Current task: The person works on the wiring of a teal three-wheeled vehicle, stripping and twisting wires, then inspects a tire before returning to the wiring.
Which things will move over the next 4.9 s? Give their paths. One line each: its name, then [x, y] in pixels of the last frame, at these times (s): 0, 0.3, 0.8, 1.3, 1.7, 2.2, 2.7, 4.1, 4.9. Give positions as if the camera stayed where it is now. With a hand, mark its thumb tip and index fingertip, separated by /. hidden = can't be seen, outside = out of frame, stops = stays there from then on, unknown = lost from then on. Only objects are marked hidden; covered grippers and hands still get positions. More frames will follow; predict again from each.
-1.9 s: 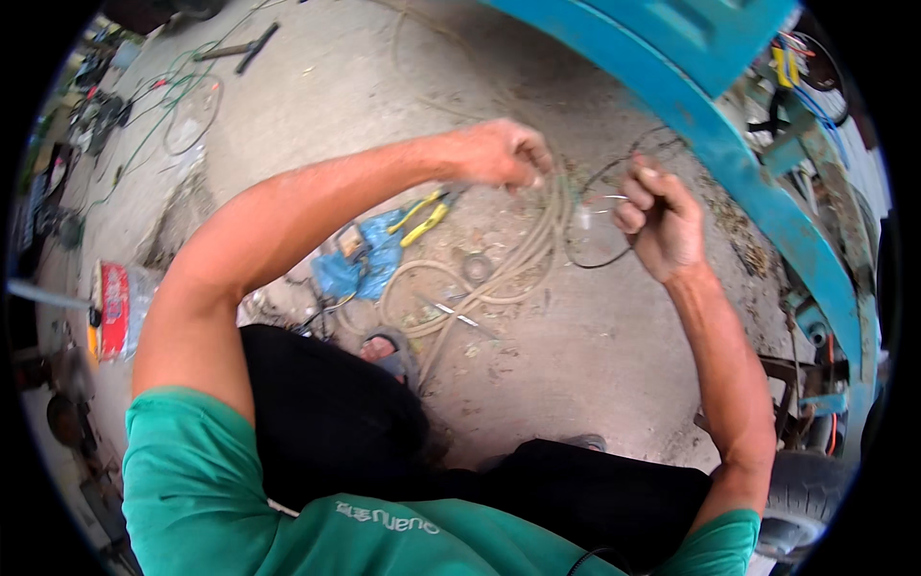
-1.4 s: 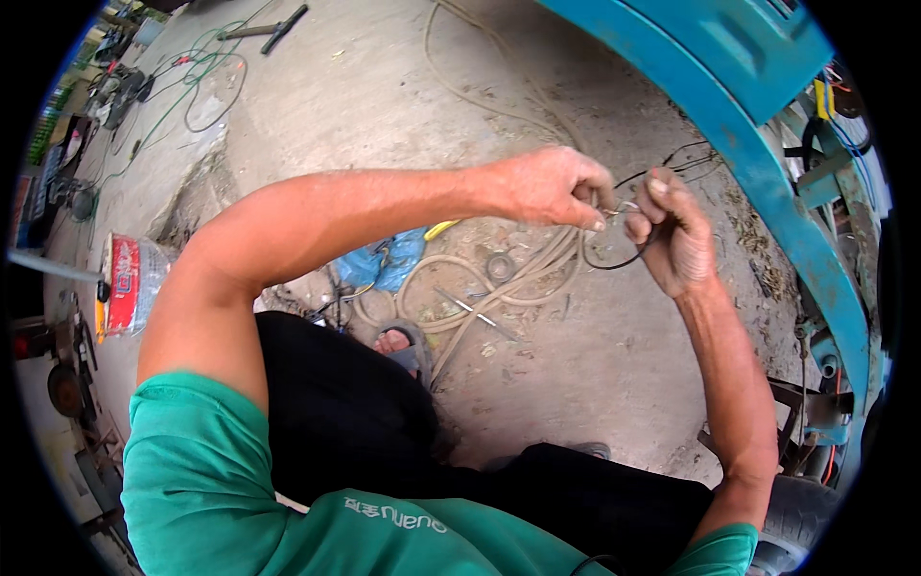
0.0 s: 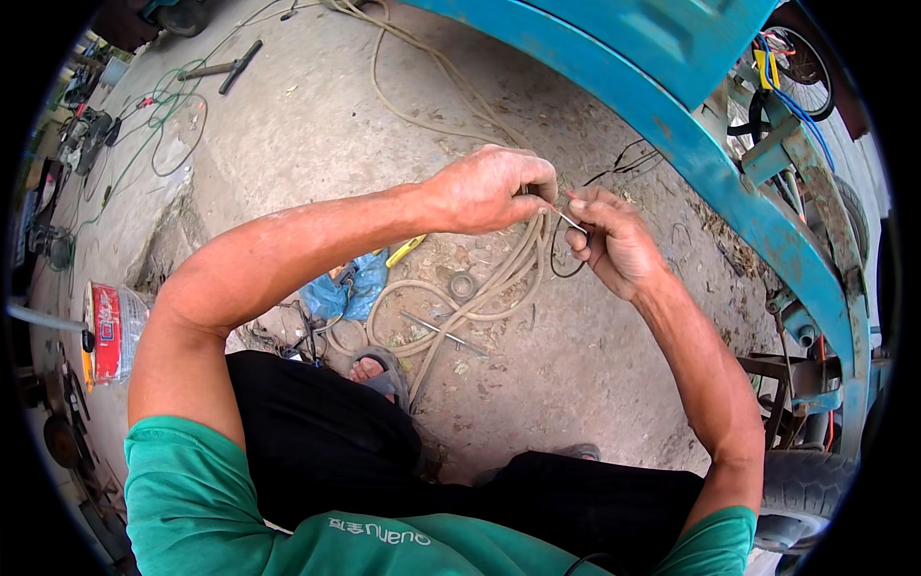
white plastic connector with short wires: hidden hidden hidden [533, 216] [555, 216] [563, 226] [528, 222] hidden hidden
thin black electrical cable: [587, 181] [571, 186] [574, 195] [569, 201] [570, 209] [575, 201] [561, 201] [576, 198] [561, 199]
roll of black electrical tape: [462, 285] [462, 285] [462, 285] [462, 285] [463, 283] [501, 249] [522, 263] [513, 258] [511, 268]
left hand: [537, 207]/[547, 195] [535, 205]/[561, 182] [532, 196]/[565, 169] [448, 271]/[459, 263] [447, 293]/[462, 283] [485, 264]/[490, 251] [503, 279]/[512, 275] [505, 283]/[499, 270] [506, 293]/[501, 271]
right hand: [575, 202]/[574, 205] [561, 217]/[561, 217] [555, 216]/[562, 232] [570, 218]/[574, 243] [583, 220]/[582, 233] [577, 231]/[583, 240] [547, 253]/[545, 245] [530, 270]/[536, 259] [527, 272]/[537, 267]

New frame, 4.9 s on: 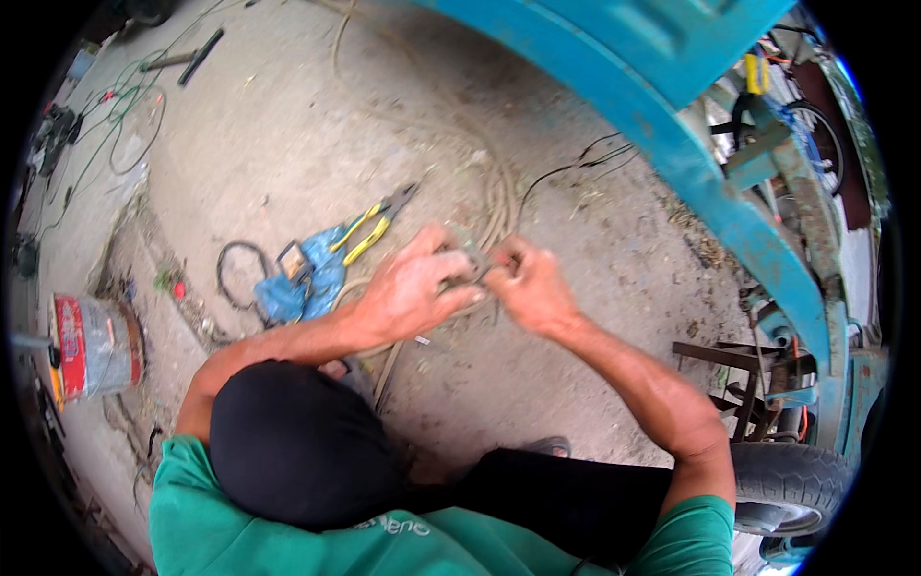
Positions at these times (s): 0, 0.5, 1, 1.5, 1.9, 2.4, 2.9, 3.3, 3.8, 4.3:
white plastic connector with short wires: hidden [481, 239] [475, 243] [469, 247] [464, 251] [468, 245] [475, 249] [481, 252] [489, 255] [494, 287]
thin black electrical cable: [527, 194] [528, 208] [520, 207] [519, 212] [521, 215] [515, 220] [525, 225] [523, 225] [525, 230] [535, 231]
roll of black electrical tape: [475, 268] [481, 272] [480, 278] [438, 298] [443, 292] [433, 286] [429, 289] [427, 295] [433, 296] [446, 313]
left hand: [470, 294]/[464, 270] [460, 285]/[461, 279] [465, 281]/[458, 278] [456, 278]/[463, 276] [455, 270]/[460, 268] [443, 268]/[448, 268] [439, 273]/[446, 270] [441, 279]/[445, 275] [437, 282]/[448, 275] [453, 295]/[462, 291]
right hand: [490, 270]/[501, 264] [502, 254]/[495, 259] [495, 267]/[494, 274] [482, 279]/[475, 281] [495, 274]/[479, 258] [487, 286]/[473, 279] [488, 305]/[483, 292] [481, 298]/[479, 287] [484, 321]/[482, 318] [498, 324]/[495, 321]

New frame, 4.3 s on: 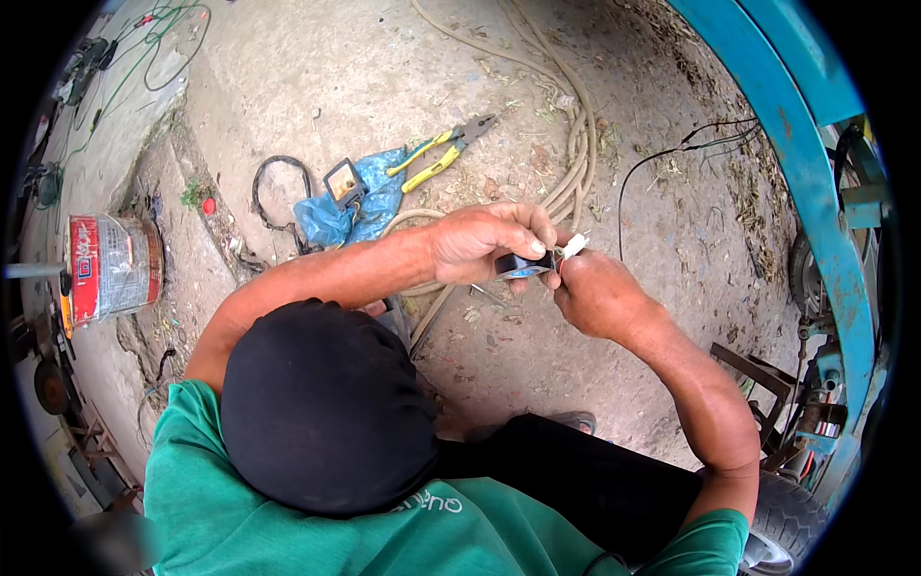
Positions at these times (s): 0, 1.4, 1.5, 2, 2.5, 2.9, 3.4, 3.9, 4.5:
white plastic connector with short wires: [574, 246] [546, 173] [550, 173] [543, 171] [544, 177] [545, 181] [539, 178] stops
thin black electrical cable: [622, 194] [614, 179] [613, 177] [627, 172] [629, 165] [618, 167] [616, 166] stops
roll of black electrical tape: [522, 265] [510, 218] [509, 217] [499, 204] [509, 243] [521, 230] stops
left hand: [536, 247]/[545, 245] [517, 193]/[528, 188] [516, 191]/[526, 187] [514, 186]/[517, 179] [520, 223]/[530, 221] [539, 206]/[541, 204] stops
right hand: [565, 286]/[562, 281] [593, 228]/[585, 239] [583, 237]/[575, 247] [583, 213]/[569, 205] [584, 206]/[569, 191] [563, 225]/[552, 203] [552, 233]/[556, 207] [552, 223]/[555, 216] [556, 224]/[561, 217]

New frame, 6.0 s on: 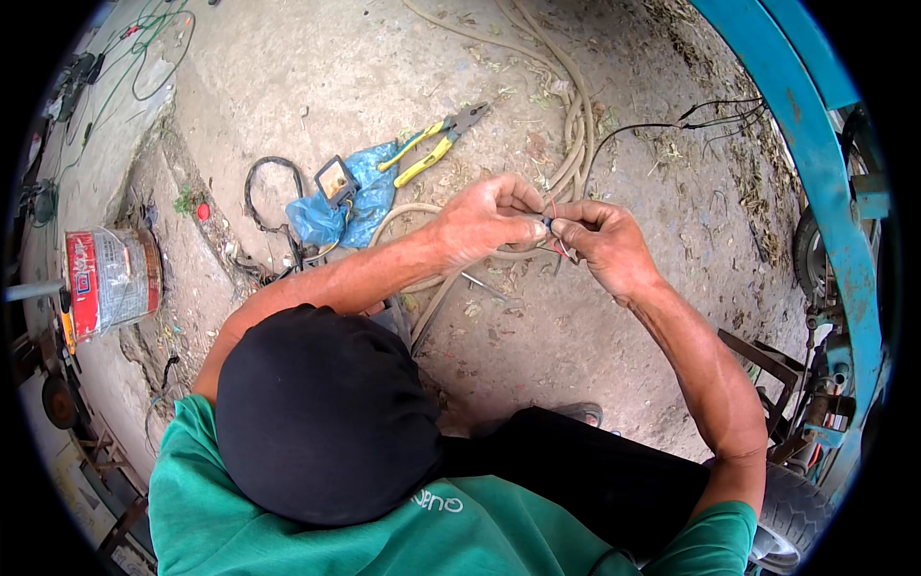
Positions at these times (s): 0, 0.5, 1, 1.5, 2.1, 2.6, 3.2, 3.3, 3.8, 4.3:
white plastic connector with short wires: [570, 251] [576, 204] [564, 192] [573, 198] [576, 184] [540, 186] [488, 191] [507, 171] hidden hidden
thin black electrical cable: [594, 154] [650, 140] [626, 153] [609, 141] [627, 143] [624, 151] [556, 255] [570, 262] [579, 271] [592, 320]
roll of black electrical tape: [530, 223] [533, 235] [520, 234] [523, 233] [537, 217] [530, 230] [506, 227] [519, 227] [538, 245] [544, 327]
left hand: [541, 230]/[542, 208] [527, 240]/[530, 216] [515, 238]/[523, 216] [512, 236]/[524, 213] [524, 224]/[536, 201] [519, 241]/[533, 213] [531, 220]/[537, 187] [545, 212]/[550, 180] [700, 277]/[725, 241] [714, 376]/[692, 359]
right hand: [556, 228]/[549, 223] [551, 244]/[543, 238] [530, 235]/[533, 246] [533, 233]/[534, 244] [549, 219]/[542, 223] [536, 230]/[539, 244] [526, 223]/[531, 223] [541, 225]/[545, 218] [562, 250]/[562, 243] [574, 314]/[571, 298]

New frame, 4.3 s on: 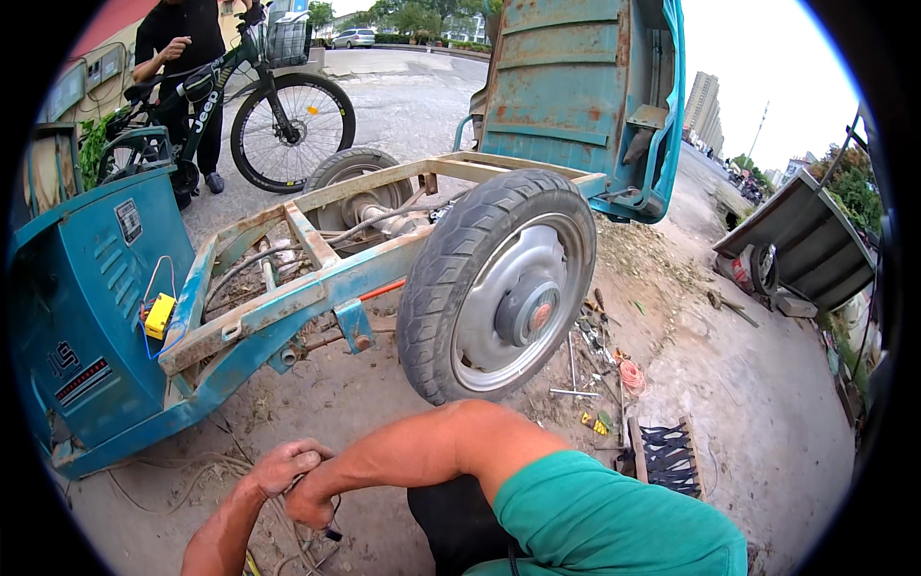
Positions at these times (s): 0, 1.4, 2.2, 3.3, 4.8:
thin black electrical cable: [335, 504] [337, 496] hidden [287, 464] [285, 473]
roll of black electrical tape: [332, 534] [333, 526] hidden [241, 440] [234, 426]
left hand: [317, 457]/[330, 458] [317, 461]/[318, 462] [278, 448]/[285, 451] [237, 441]/[242, 441] [240, 437]/[234, 427]
right hand: [322, 518]/[320, 513] [326, 514]/[329, 509] [285, 492]/[293, 489] [248, 431]/[252, 435] [248, 425]/[246, 435]

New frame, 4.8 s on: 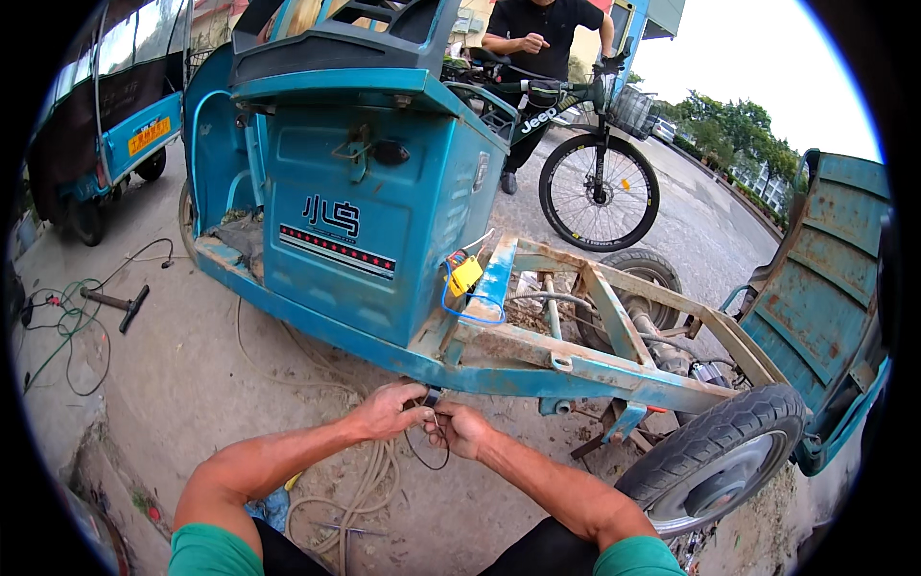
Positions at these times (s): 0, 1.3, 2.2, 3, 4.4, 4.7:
white plastic connector with short wires: hidden [414, 435] hidden hidden [383, 436] [383, 431]
thin black electrical cable: [427, 462] hidden [412, 395] [437, 469] hidden hidden
roll of black electrical tape: [430, 399] [420, 425] [402, 452] [394, 449] [401, 444] [404, 437]
left hand: [429, 412]/[428, 399] [414, 417]/[422, 405] [401, 431]/[412, 426] [399, 435]/[404, 431] [399, 424]/[397, 425] [398, 416]/[394, 418]
right hand: [434, 404]/[426, 410] [425, 420]/[429, 414] [413, 441]/[418, 442] [406, 439]/[409, 446] [410, 430]/[415, 433] [413, 434]/[416, 419]

